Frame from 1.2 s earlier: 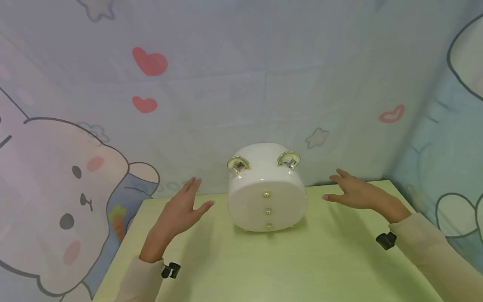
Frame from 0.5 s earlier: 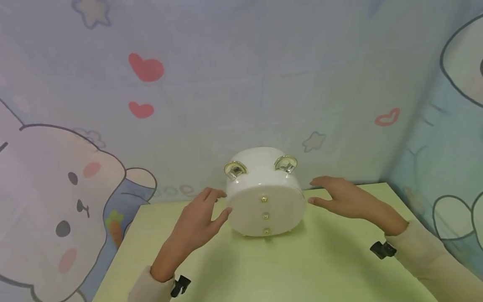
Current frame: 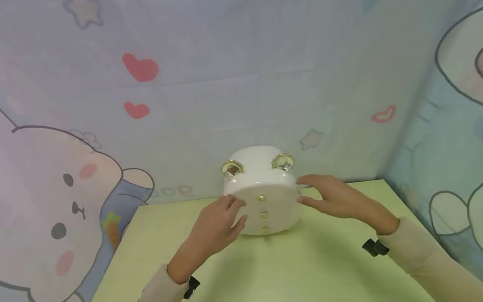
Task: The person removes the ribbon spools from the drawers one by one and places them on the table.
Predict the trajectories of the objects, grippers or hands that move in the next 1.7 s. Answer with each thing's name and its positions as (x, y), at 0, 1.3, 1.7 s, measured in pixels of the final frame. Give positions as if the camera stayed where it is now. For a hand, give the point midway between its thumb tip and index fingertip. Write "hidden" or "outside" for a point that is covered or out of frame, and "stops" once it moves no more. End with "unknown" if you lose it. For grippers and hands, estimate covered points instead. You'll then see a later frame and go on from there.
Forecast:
left hand: (243, 208) (257, 207) (258, 202)
right hand: (293, 189) (277, 186) (277, 182)

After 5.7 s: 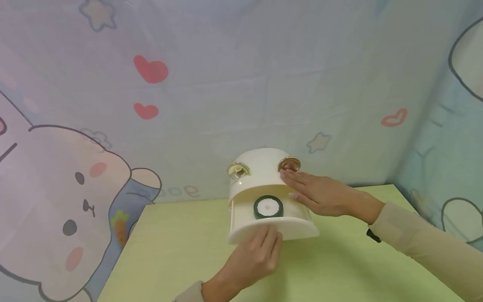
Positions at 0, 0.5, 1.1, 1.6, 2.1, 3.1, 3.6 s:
white drawer with gold knob: (272, 220) (273, 225) (272, 228) stops
left hand: (272, 230) (274, 236) (272, 242) (272, 244) (272, 244) (268, 223) (265, 210)

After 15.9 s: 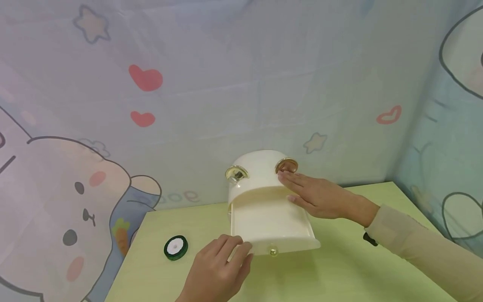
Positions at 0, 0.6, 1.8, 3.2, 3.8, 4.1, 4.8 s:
white drawer with gold knob: (272, 232) (272, 232) (272, 231) (271, 230) (270, 221) (269, 217) (267, 208)
left hand: (247, 243) (268, 259) (274, 251) (272, 244) (271, 231) (268, 224) (266, 213)

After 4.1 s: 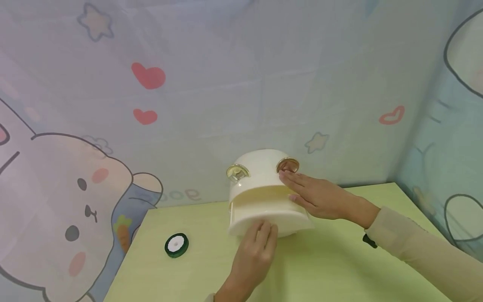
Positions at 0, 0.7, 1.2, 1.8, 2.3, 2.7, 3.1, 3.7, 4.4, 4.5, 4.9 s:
white drawer with gold knob: (269, 216) (268, 207) (266, 201) stops
left hand: (268, 223) (267, 212) (267, 206) (266, 201) (267, 200) (266, 199) (266, 199) (267, 202) (268, 217) stops

